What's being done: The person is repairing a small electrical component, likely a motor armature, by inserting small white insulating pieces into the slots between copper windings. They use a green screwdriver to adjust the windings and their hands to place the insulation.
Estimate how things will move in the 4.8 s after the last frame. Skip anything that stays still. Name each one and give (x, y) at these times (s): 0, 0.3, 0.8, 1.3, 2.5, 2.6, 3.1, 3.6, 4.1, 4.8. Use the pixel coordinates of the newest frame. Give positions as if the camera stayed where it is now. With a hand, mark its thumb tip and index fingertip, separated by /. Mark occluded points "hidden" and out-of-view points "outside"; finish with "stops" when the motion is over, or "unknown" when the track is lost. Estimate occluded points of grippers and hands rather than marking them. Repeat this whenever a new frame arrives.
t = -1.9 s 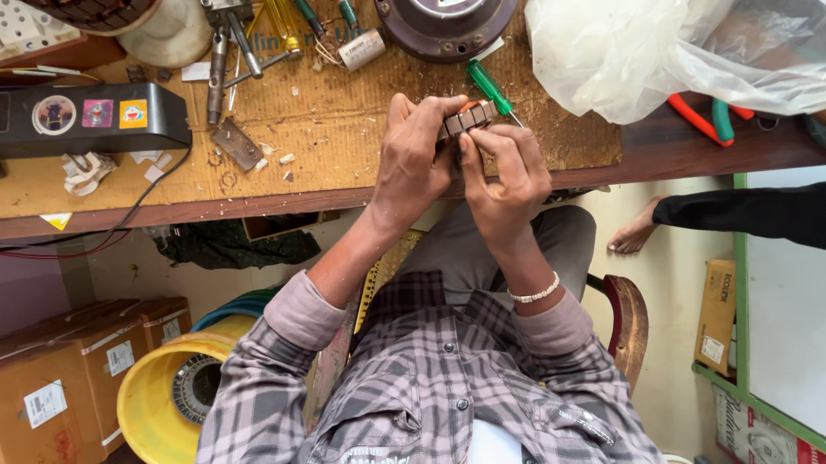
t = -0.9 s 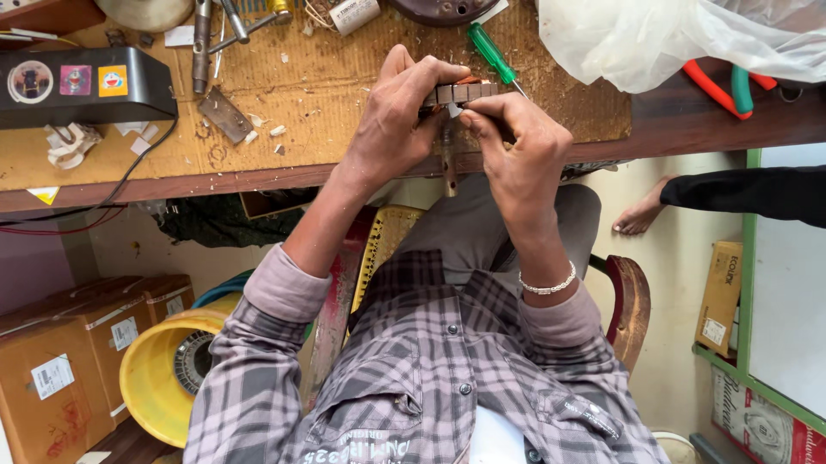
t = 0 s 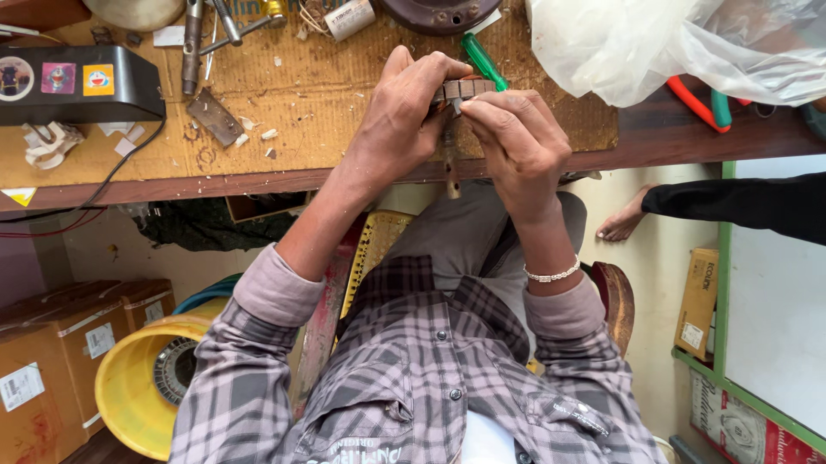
copper-wound motor stator with shaft: (461, 92) (453, 84) (407, 110) (375, 139) (430, 101) (430, 100) (436, 96) (434, 93) stops
green-handled screwdriver: (487, 66) (487, 66) (487, 66) (487, 66) (487, 66) (487, 66) (487, 66) (487, 66) (505, 51) (608, 76)
left hand: (443, 103)/(462, 71) (430, 98)/(459, 60) (390, 119)/(408, 87) (364, 131)/(359, 96) (444, 124)/(425, 92) (443, 123)/(424, 92) (444, 117)/(424, 93) (437, 113)/(425, 90) (437, 113)/(427, 88) (432, 112)/(418, 74)
right hand: (464, 113)/(468, 102) (464, 117)/(464, 91) (436, 155)/(431, 123) (408, 175)/(420, 123) (447, 116)/(457, 68) (446, 116)/(456, 66) (447, 115)/(460, 64) (442, 114)/(456, 63) (501, 62)/(503, 39) (583, 82)/(599, 53)

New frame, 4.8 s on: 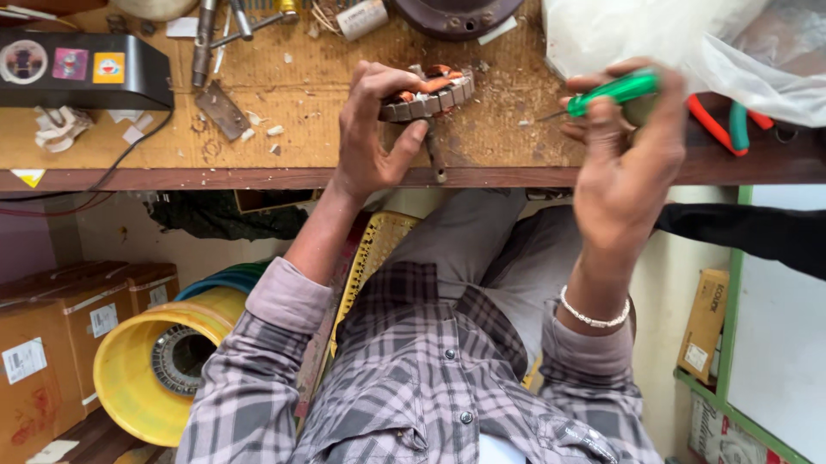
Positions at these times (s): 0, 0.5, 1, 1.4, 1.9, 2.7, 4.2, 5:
green-handled screwdriver: (607, 95) (535, 122) (490, 133) (481, 149) (489, 154) (495, 162) (496, 175) (514, 101)
left hand: (425, 122)/(410, 84) (427, 123)/(411, 67) (441, 132)/(422, 73) (436, 125)/(429, 78) (439, 126)/(428, 80) (439, 127)/(429, 79) (437, 130)/(428, 83) (432, 138)/(430, 86)
right hand: (581, 99)/(599, 70) (510, 124)/(599, 82) (471, 135)/(515, 96) (461, 154)/(497, 122) (470, 148)/(498, 129) (470, 153)/(492, 139) (466, 161)/(488, 148) (497, 110)/(561, 80)

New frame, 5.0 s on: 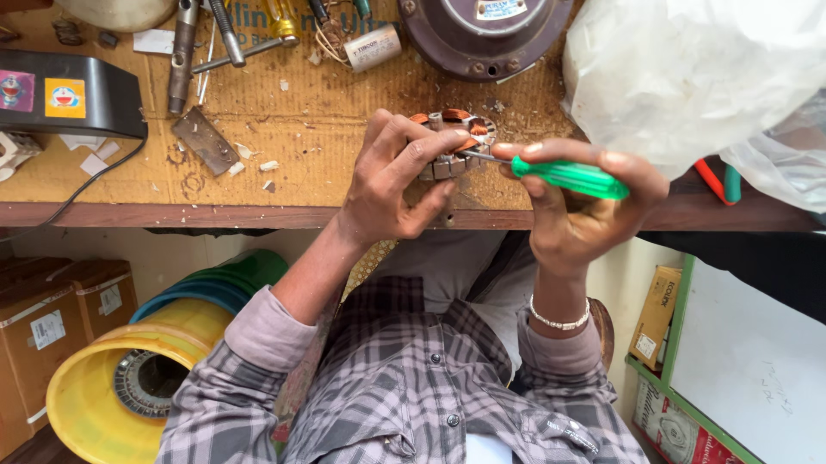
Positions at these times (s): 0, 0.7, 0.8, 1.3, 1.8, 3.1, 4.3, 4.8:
green-handled screwdriver: (559, 174) (559, 182) (554, 193) (564, 191) (533, 207) (535, 167) (575, 204) (565, 182)
right hand: (530, 170)/(608, 157) (529, 176)/(608, 161) (527, 185)/(601, 172) (537, 183)/(610, 174) (505, 203)/(562, 203) (513, 162)/(567, 145) (553, 201)/(615, 190) (541, 184)/(606, 160)

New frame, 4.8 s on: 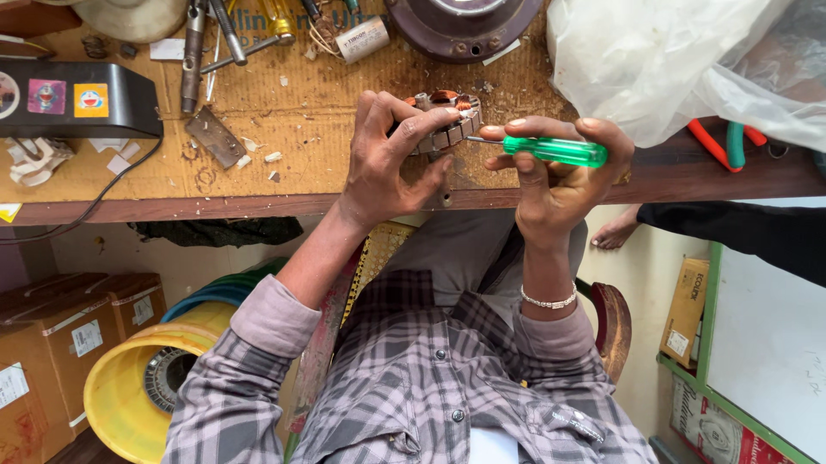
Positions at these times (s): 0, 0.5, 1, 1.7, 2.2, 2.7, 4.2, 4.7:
copper-wound motor stator with shaft: (441, 124) (440, 125) (438, 124) (444, 124) (450, 114) (447, 117) (442, 127) (437, 144)
green-handled screwdriver: (546, 150) (503, 189) (522, 172) (590, 126) (530, 87) stops
left hand: (448, 157)/(451, 109) (449, 150)/(450, 106) (447, 149)/(446, 103) (457, 152)/(435, 98) (433, 142)/(421, 89) (424, 134)/(411, 79) (445, 139)/(437, 76) (437, 151)/(447, 122)
right hand: (523, 154)/(585, 124) (484, 182)/(520, 167) (500, 165)/(539, 150) (553, 140)/(582, 106) (562, 111)/(560, 103) (578, 163)/(576, 158) (460, 166)/(452, 141) (475, 172)/(451, 162)

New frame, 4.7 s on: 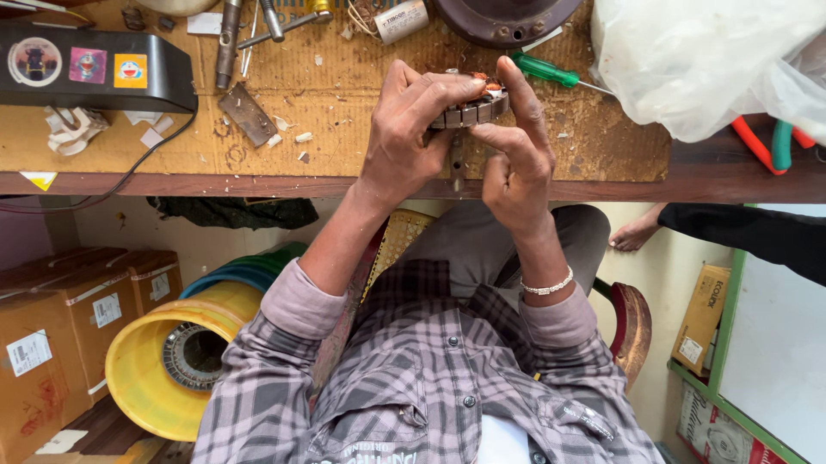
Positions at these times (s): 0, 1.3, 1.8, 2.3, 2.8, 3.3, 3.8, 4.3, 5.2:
copper-wound motor stator with shaft: (465, 107) (497, 74) stops
small white insulating piece: hidden hidden hidden (795, 82) (548, 118) (492, 152) (493, 167) (485, 170) (496, 165)
left hand: (462, 118)/(477, 85) (337, 123)/(295, 53) (325, 127)/(299, 55) (312, 115)/(283, 41) (506, 174)/(506, 129) (486, 159)/(487, 155) (488, 174)/(490, 161) (478, 171)/(478, 163) (485, 171)/(485, 162)
right hand: (499, 144)/(476, 131) (703, 33)/(722, 18) (772, 0)/(774, 6) (817, 61)/outside (559, 125)/(546, 122) (502, 152)/(511, 140) (503, 168)/(508, 166) (492, 174)/(497, 156) (499, 167)/(508, 151)

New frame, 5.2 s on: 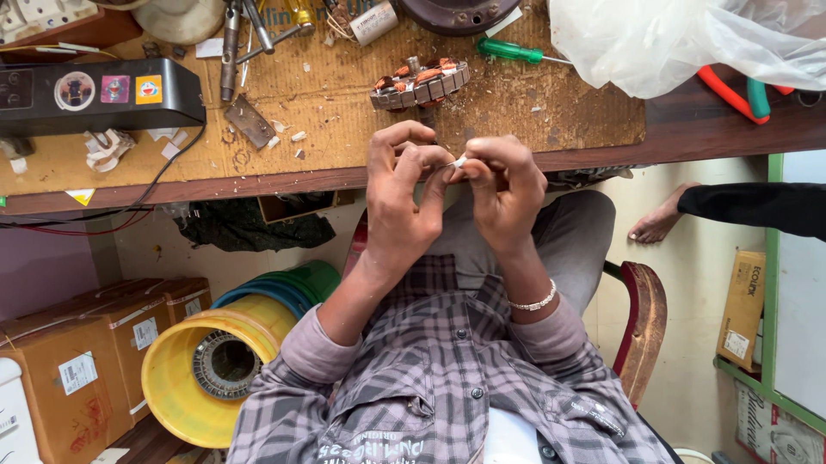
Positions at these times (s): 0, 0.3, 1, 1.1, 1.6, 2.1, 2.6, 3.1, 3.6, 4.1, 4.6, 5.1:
small white insulating piece: (458, 162) (445, 175) (437, 195) (439, 192) (448, 161) (451, 170) (454, 178) (444, 208) (443, 213) (476, 218) (510, 223) (434, 227)
left hand: (448, 169)/(444, 160) (435, 172)/(435, 165) (432, 198)/(428, 189) (434, 197)/(430, 187) (442, 166)/(440, 160) (332, 141)/(365, 143) (446, 203)/(452, 171) (442, 210)/(439, 204) (439, 216)/(432, 215) (457, 199)/(453, 197) (494, 226)/(496, 214) (293, 136)/(268, 102)
right hand: (462, 164)/(471, 148) (452, 171)/(456, 165) (439, 195)/(445, 185) (441, 191)/(448, 179) (462, 169)/(456, 158) (508, 134)/(500, 124) (467, 178)/(464, 178) (457, 202)/(459, 205) (450, 209)/(452, 211) (474, 199)/(466, 198) (524, 220)/(515, 215) (444, 222)/(442, 213)

